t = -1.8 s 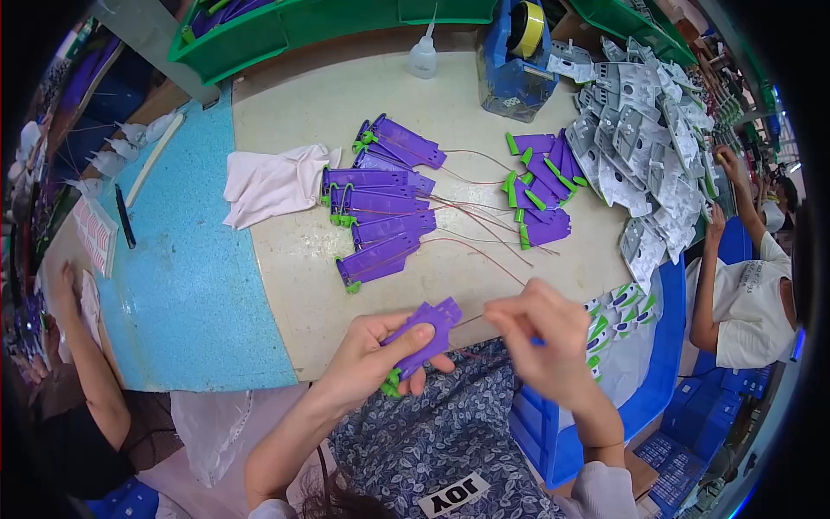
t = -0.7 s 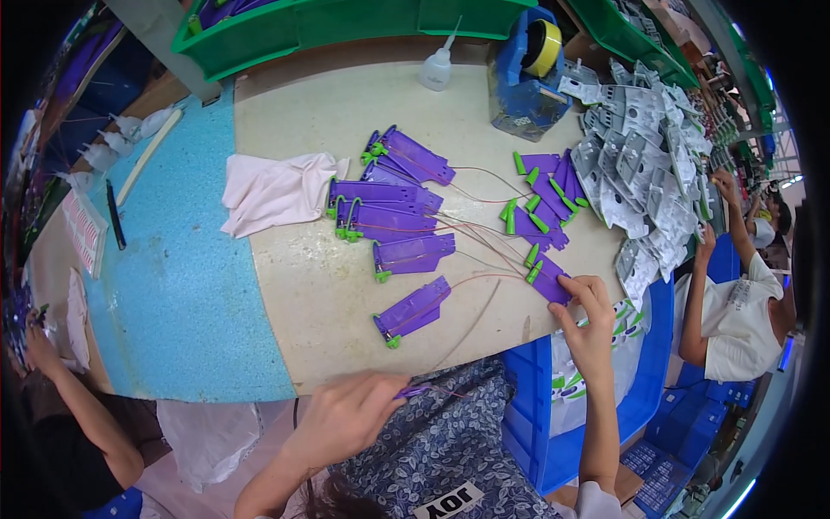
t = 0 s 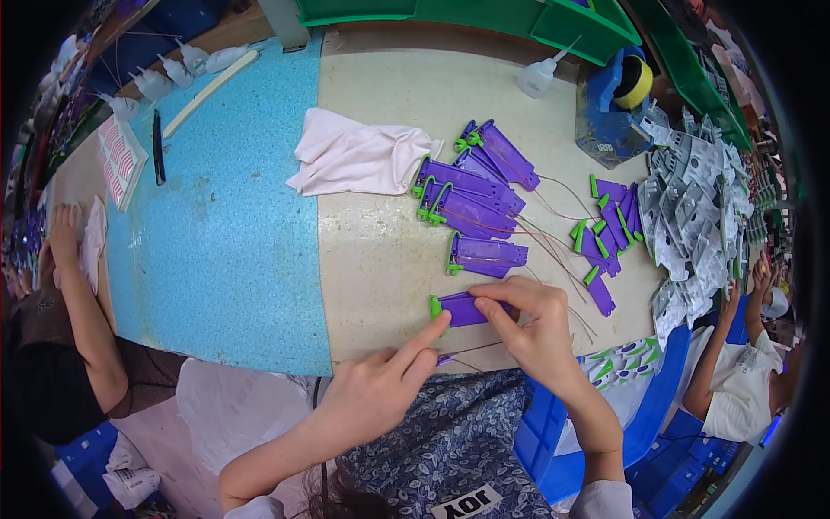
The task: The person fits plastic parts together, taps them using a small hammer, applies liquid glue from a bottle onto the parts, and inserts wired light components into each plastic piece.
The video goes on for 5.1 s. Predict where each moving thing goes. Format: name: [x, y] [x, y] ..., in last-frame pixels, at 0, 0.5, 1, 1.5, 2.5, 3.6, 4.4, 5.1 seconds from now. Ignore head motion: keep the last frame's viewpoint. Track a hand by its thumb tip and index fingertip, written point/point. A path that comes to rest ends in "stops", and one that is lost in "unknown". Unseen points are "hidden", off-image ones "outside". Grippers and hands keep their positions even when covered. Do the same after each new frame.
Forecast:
stack of purple and green wired assemblies: [438, 361] [430, 328] [483, 331] [477, 343] [428, 294] [448, 327] [484, 314] [496, 324]
purple plastic piece with wire: [464, 311] [492, 329] [499, 340] [484, 346] hidden hidden hidden hidden
purple plastic piece with wire: [488, 256] [488, 256] [488, 256] [488, 256] [488, 256] [476, 279] [493, 323] [507, 322]
small purple cover with green tip: [462, 308] [491, 327] [493, 342] [484, 350] hidden hidden hidden hidden
small purple cover with green tip: [599, 291] [599, 291] [599, 291] [599, 291] [604, 289] [473, 278] [490, 325] [502, 326]
left hand: [422, 378]/[415, 367] [439, 342]/[433, 321] [498, 353]/[481, 326] [484, 356]/[484, 328] [450, 306]/[445, 300] [409, 340]/[416, 324] [496, 348]/[486, 304] [500, 334]/[503, 306]
right hand: [480, 306]/[476, 294] [482, 342]/[497, 318] [492, 348]/[516, 323] [510, 343]/[520, 321] [599, 302]/[611, 291] [475, 281]/[472, 265] [494, 339]/[519, 326] [518, 327]/[531, 302]

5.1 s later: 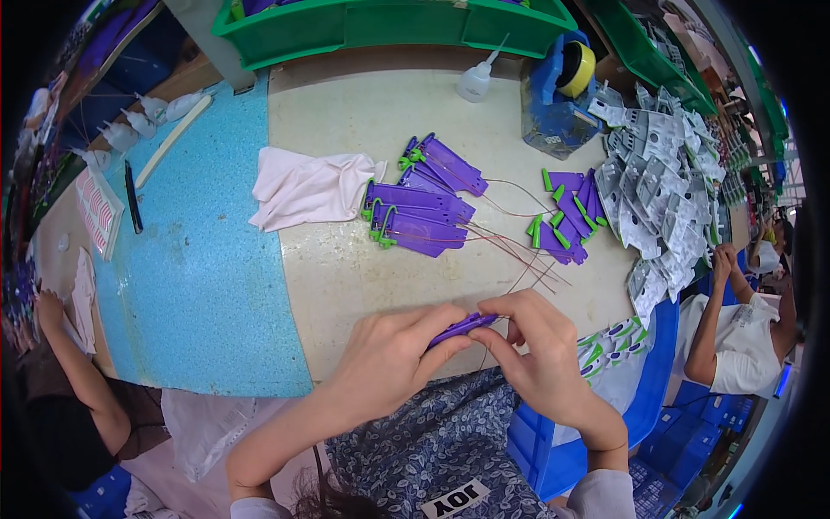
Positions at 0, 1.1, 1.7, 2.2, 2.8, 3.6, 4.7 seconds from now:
stack of purple and green wired assemblies: [456, 331] [406, 361] [418, 350] [439, 324] [454, 326] [419, 355] [430, 309]
purple plastic piece with wire: [424, 234] [424, 234] [427, 300] [455, 328] [457, 325] hidden hidden
purple plastic piece with wire: hidden [420, 250] [420, 250] [420, 250] [420, 250] [420, 250] [451, 310]
small purple cover with green tip: hidden [574, 226] [428, 296] [455, 328] hidden hidden hidden
small purple cover with green tip: hidden hidden hidden hidden hidden [570, 238] [448, 312]
left hand: [462, 339]/[462, 312] [407, 373]/[407, 353] [389, 377]/[392, 357] [457, 344]/[439, 310] [460, 339]/[461, 318] [422, 359]/[417, 342] [450, 330]/[437, 290]
right hand: [480, 330]/[488, 305] [574, 245]/[573, 230] [428, 304]/[416, 284] [451, 339]/[477, 304] [506, 317]/[517, 293] [571, 244]/[578, 234] [450, 318]/[469, 292]

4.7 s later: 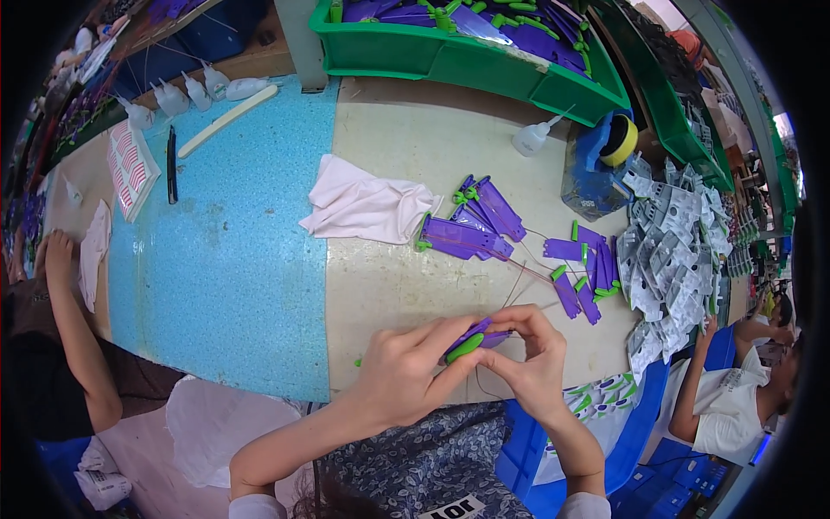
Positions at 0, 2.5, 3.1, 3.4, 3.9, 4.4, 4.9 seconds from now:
stack of purple and green wired assemblies: [464, 337] [392, 321] [456, 364] [445, 362] [468, 380] [455, 385] [419, 446]
purple plastic piece with wire: [464, 239] [459, 325] [470, 369] [463, 367] [474, 380] hidden hidden
small purple cover with green tip: [565, 292] [461, 323] [468, 370] [459, 369] hidden hidden hidden
left hand: [479, 359]/[473, 321] [404, 344]/[397, 321] [480, 381]/[475, 342] [465, 376]/[458, 341] [480, 391]/[475, 381] [473, 375]/[474, 384] [414, 444]/[420, 430]
right hand: [475, 349]/[496, 328] [447, 330]/[459, 309] [472, 376]/[479, 350] [474, 370]/[486, 354] [512, 383]/[523, 339] [480, 423]/[486, 411] [586, 336]/[594, 320]

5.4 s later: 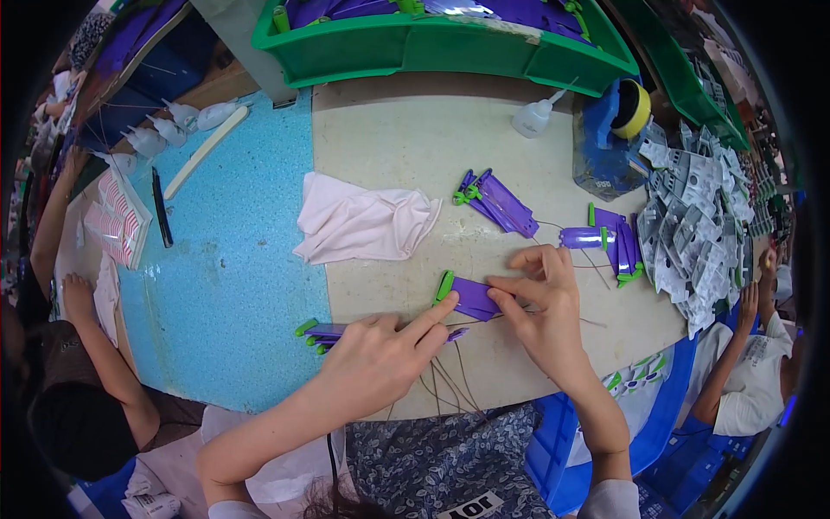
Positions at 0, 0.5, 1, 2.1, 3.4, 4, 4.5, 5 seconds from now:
pale pink cloth: [364, 222] [364, 222] [364, 222] [364, 222] [364, 222] [464, 309] [255, 236] [255, 236]
stack of purple and green wired assemblies: [340, 336] [442, 348] [471, 370] [457, 362] [392, 375] [385, 384] [359, 359] [371, 349]
purple plastic piece with wire: [472, 302] [482, 342] [489, 368] [476, 367] hidden hidden hidden hidden
purple plastic piece with wire: [506, 205] [506, 205] [506, 205] [506, 205] [506, 205] [506, 205] [519, 237] [491, 304]
small purple cover with green tip: [468, 293] [477, 343] [487, 374] [476, 371] hidden hidden hidden hidden
small purple cover with green tip: [582, 237] [582, 237] [582, 237] [582, 237] [582, 237] [582, 237] [582, 237] [585, 258]
left hand: [417, 355]/[422, 336] [472, 364]/[471, 316] [491, 390]/[491, 351] [463, 389]/[475, 350] [403, 365]/[413, 366] [388, 382]/[401, 381] [434, 399]/[450, 378] [439, 389]/[463, 365]
right hand: [494, 295]/[497, 269] [480, 354]/[497, 335] [489, 381]/[511, 349] [503, 366]/[509, 347] [380, 243]/[364, 215] [499, 317]/[485, 298] [526, 265]/[543, 219] [578, 270]/[581, 243]

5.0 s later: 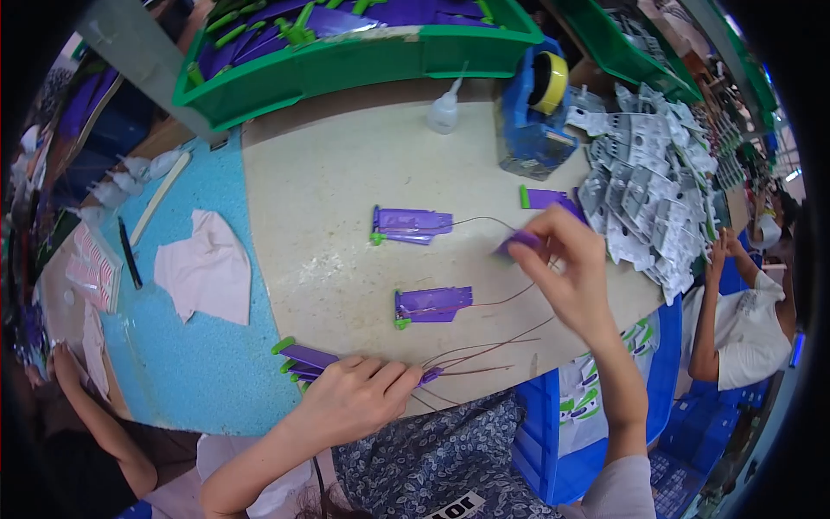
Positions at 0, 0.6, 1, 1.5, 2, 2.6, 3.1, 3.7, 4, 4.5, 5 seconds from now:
stack of purple and green wired assemblies: [322, 363] [302, 357] [295, 363] [311, 368] [312, 373] [369, 347] [295, 267] [288, 340] [306, 311] [348, 305] [348, 305]
purple plastic piece with wire: [433, 305] [432, 310] [438, 344] [437, 352] [441, 359] [378, 336] hidden hidden hidden hidden hidden
purple plastic piece with wire: [411, 224] [411, 224] [411, 224] [411, 224] [411, 224] [411, 224] [412, 248] [399, 269] [461, 264] [472, 336] [457, 360]
small purple cover with green tip: [521, 243] [425, 307] [427, 348] [425, 358] [434, 365] hidden hidden hidden hidden hidden hidden
small purple cover with green tip: [542, 199] [542, 199] [542, 199] [542, 199] [542, 199] [542, 199] [537, 193] [395, 265] [457, 261] [467, 338] hidden
left hand: [396, 395]/[413, 368] [379, 373]/[384, 357] [404, 363]/[398, 337] [438, 374]/[422, 341] [414, 384]/[424, 344] [404, 340]/[403, 348] [381, 280]/[372, 261] [382, 337]/[366, 327] [415, 318]/[405, 291] [446, 340]/[442, 314] [466, 354]/[473, 353]
right hand: [517, 257]/[514, 228] [452, 296]/[444, 269] [427, 359]/[452, 323] [434, 365]/[448, 338] [464, 355]/[470, 331] [438, 371]/[425, 353] [558, 206]/[553, 187] [415, 260]/[404, 243] [449, 269]/[464, 253] [494, 328]/[504, 304] [569, 327]/[579, 322]

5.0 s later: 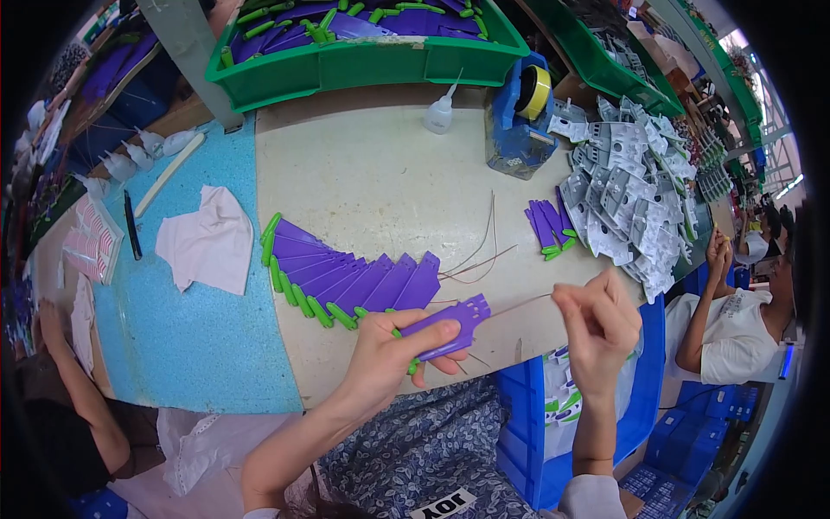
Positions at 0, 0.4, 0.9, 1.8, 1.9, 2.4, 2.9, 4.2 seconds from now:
stack of purple and green wired assemblies: [348, 279] [348, 279] [348, 279] [348, 279] [348, 279] [346, 260] [322, 274] [328, 212]
purple plastic piece with wire: [447, 326] [430, 333] [395, 344] [399, 348] [389, 349] hidden hidden hidden
left hand: [455, 325]/[460, 329] [442, 325]/[445, 337] [386, 362]/[387, 342] [379, 384]/[388, 342] [381, 386]/[379, 334] [318, 297]/[300, 239] [308, 305]/[298, 256] [372, 301]/[294, 183]
right hand: [551, 303]/[560, 297] [491, 351]/[497, 317] [462, 329]/[460, 311] [416, 346]/[406, 312] [419, 359]/[403, 329] [397, 281]/[379, 240] [387, 285]/[362, 231] [359, 301]/[343, 199]

